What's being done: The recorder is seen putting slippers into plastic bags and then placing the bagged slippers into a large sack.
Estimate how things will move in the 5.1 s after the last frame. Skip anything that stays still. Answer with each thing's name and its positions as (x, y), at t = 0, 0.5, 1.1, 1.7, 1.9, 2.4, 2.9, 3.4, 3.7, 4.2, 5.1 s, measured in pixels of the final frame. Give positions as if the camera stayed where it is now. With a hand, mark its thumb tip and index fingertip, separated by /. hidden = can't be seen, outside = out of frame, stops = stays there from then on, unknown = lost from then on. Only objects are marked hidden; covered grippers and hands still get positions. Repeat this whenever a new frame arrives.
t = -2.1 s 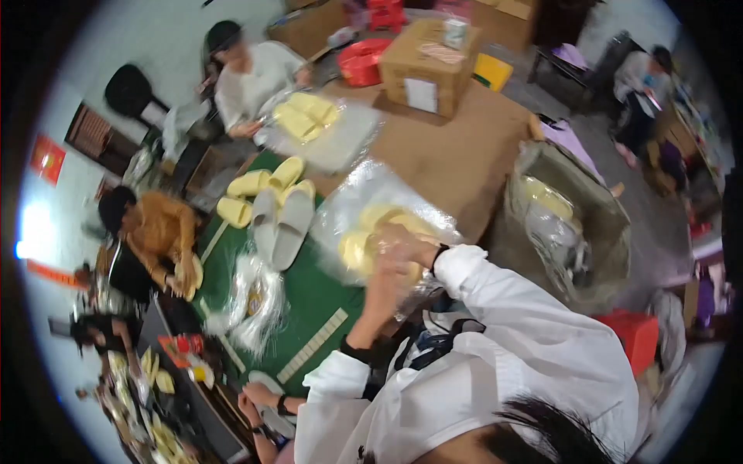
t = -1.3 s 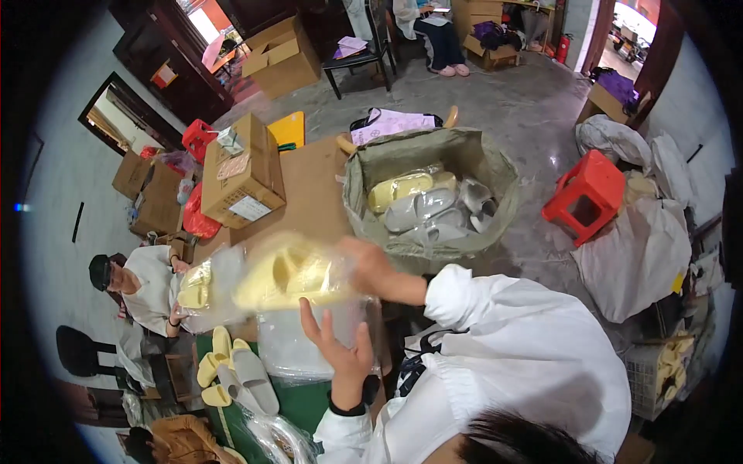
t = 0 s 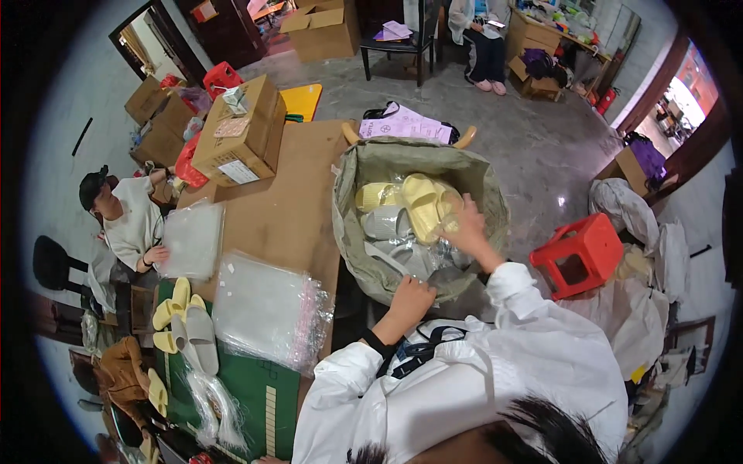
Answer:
yellow slippers in clear plastic bag: (427, 206) (459, 219) (461, 210) stops
large green woven sack: (418, 223) (422, 222) (426, 218) (423, 204) stops
pair of gray slippers: outside outside outside outside outside outside outside (253, 362) (251, 362) (241, 351) (273, 284)
left hand: (424, 299)/(427, 296) (427, 301)/(428, 297) (424, 296)/(426, 294) (398, 304)/(410, 281) (366, 313)/(368, 295) (295, 372)/(278, 358) (279, 357)/(264, 347) (260, 356)/(248, 368) (257, 353)/(250, 355) (244, 347)/(240, 351) (283, 334)/(280, 355)
right hand: (440, 231)/(456, 196) (482, 227)/(482, 225) (513, 224)/(520, 223) (458, 239)/(469, 223) (346, 300)/(337, 289) (299, 336)/(288, 325) (316, 335)/(306, 319) (320, 334)/(303, 320) (314, 339)/(299, 323) (327, 330)/(321, 323) (295, 286)/(293, 282)

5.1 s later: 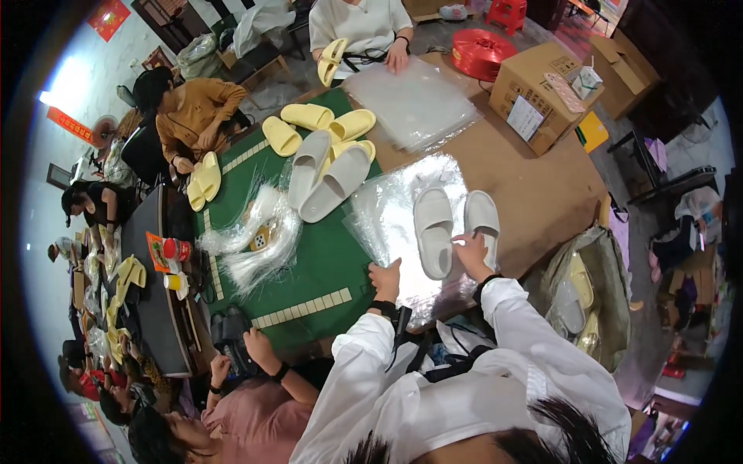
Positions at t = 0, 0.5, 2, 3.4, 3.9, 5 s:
pair of gray slippers: (456, 230) (451, 223) (458, 306) (426, 235) (410, 239) (389, 250)
clear plastic bag: (412, 238) (409, 238) (410, 253) (413, 255) (405, 255) (393, 264)
left hand: (400, 259)/(370, 266) (395, 263)/(384, 261) (390, 271)/(394, 260) (405, 288)/(403, 270) (415, 307)/(406, 275) (393, 280)/(393, 280)
right hand: (458, 244)/(458, 238) (442, 237)/(451, 221) (478, 310)/(470, 304) (438, 259)/(440, 242) (409, 248)/(410, 221) (406, 281)/(384, 254)

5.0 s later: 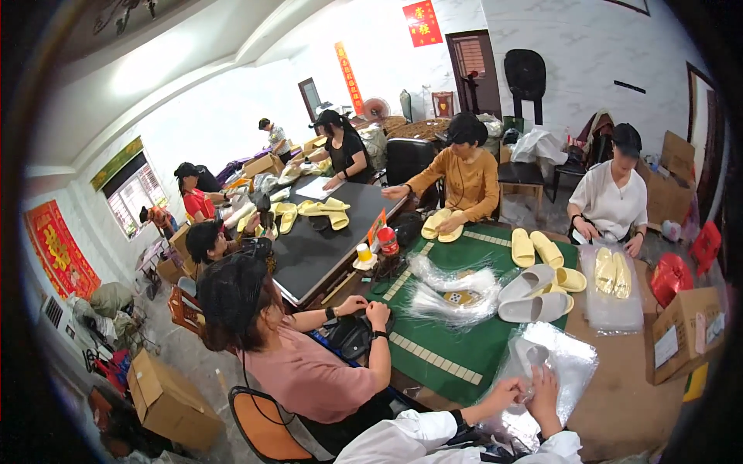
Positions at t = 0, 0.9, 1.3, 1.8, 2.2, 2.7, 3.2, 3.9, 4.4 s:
pair of gray slippers: (532, 374) (602, 383) hidden hidden hidden hidden hidden hidden hidden
pair of gray slippers: (533, 296) (533, 296) (533, 296) (533, 296) (533, 296) (533, 296) (533, 296) (536, 296) (548, 278)
clear plastic bag: (532, 380) (590, 397) hidden hidden hidden hidden hidden hidden hidden
left hand: (520, 392)/(521, 391) (547, 425)/(557, 423) outside outside outside (524, 437)/(534, 430) (502, 408)/(510, 401) (546, 317)/(542, 309) (541, 286)/(541, 273)
right hand: (525, 399)/(535, 369) (608, 426)/(616, 423) unknown

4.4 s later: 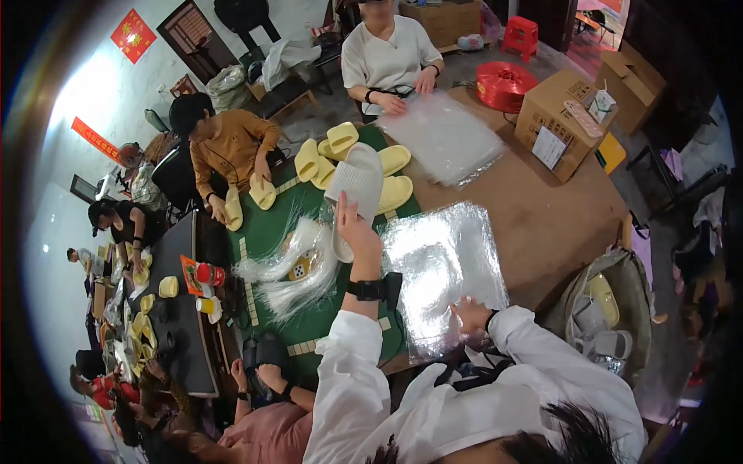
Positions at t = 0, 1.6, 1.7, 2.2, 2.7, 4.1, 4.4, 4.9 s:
pair of gray slippers: (355, 197) (442, 273) (441, 273) (476, 262) (487, 315) (503, 309) (492, 319) (488, 289)
clear plastic bag: (446, 276) (446, 276) (446, 276) (446, 276) (452, 263) (435, 269) (440, 269) (449, 275)
left hand: (356, 208)/(347, 194) (445, 350)/(453, 335) (445, 349)/(456, 335) (443, 339)/(445, 322) (449, 294)/(450, 285) (439, 314)/(436, 297) (434, 303)/(433, 282) (454, 304)/(465, 280)
right hand: (463, 330)/(452, 304) (444, 298)/(447, 276) (430, 297)/(433, 275) (483, 273)/(483, 265) (512, 316)/(501, 311) (528, 315)/(519, 311) (518, 320)/(510, 315) (495, 299)/(496, 292)

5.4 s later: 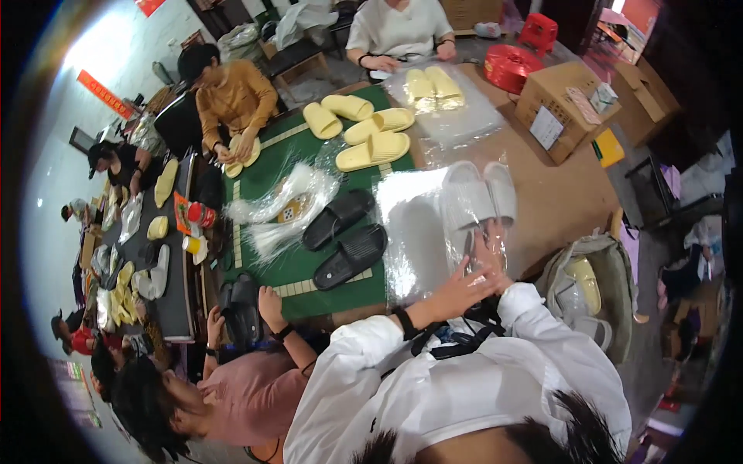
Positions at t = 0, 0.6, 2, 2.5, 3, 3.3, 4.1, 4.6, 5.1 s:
large green woven sack: (583, 295) (583, 295) (567, 310) (565, 319) (563, 342) (537, 363) outside outside outside
pair of gray slippers: (478, 209) (590, 257) (569, 314) (549, 295) (549, 295) (549, 295) (549, 295) (549, 295) hidden
clear plastic bag: (476, 223) (567, 279) (573, 311) (543, 292) (543, 292) (543, 292) (543, 292) (543, 292) hidden
left hand: (468, 299)/(497, 283) (496, 347)/(518, 349) (528, 279)/(525, 282) (520, 307)/(524, 300) (504, 369)/(507, 360) (472, 418)/(476, 408) outside outside outside
right hand: (468, 243)/(476, 224) (568, 278)/(590, 278) (586, 315)/(607, 306) (603, 346)/(608, 342) (598, 326)/(594, 326) (592, 327)/(585, 322) (451, 460)/(453, 454) outside outside

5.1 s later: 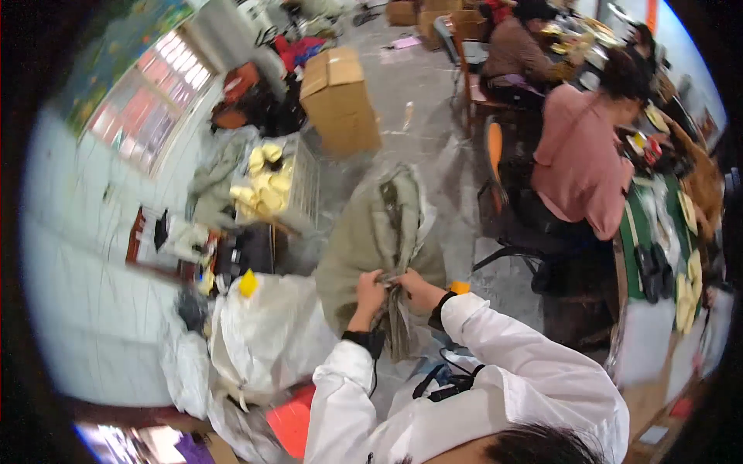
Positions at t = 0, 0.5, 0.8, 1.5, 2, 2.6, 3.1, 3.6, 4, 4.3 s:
large green woven sack: (381, 255) (366, 275) (348, 261) (369, 211) (362, 199) (343, 208) (368, 146) (418, 137) (415, 124) (415, 91)
left hand: (373, 283)/(372, 273) (384, 314)/(365, 301) (365, 336)/(372, 339) (350, 249)/(360, 247) (360, 200)/(380, 201) (353, 208)/(360, 204) (380, 146)/(384, 142) (332, 146)/(338, 147) (329, 132)/(333, 134) (340, 117)/(343, 120)
right hand: (391, 280)/(391, 275) (380, 261)/(383, 267) (347, 223)/(351, 226) (374, 171)/(376, 175) (379, 160)/(382, 165) (361, 159)/(361, 162) (395, 97)/(395, 101) (450, 131)/(451, 131) (441, 115)/(437, 114) (437, 71)/(435, 74)

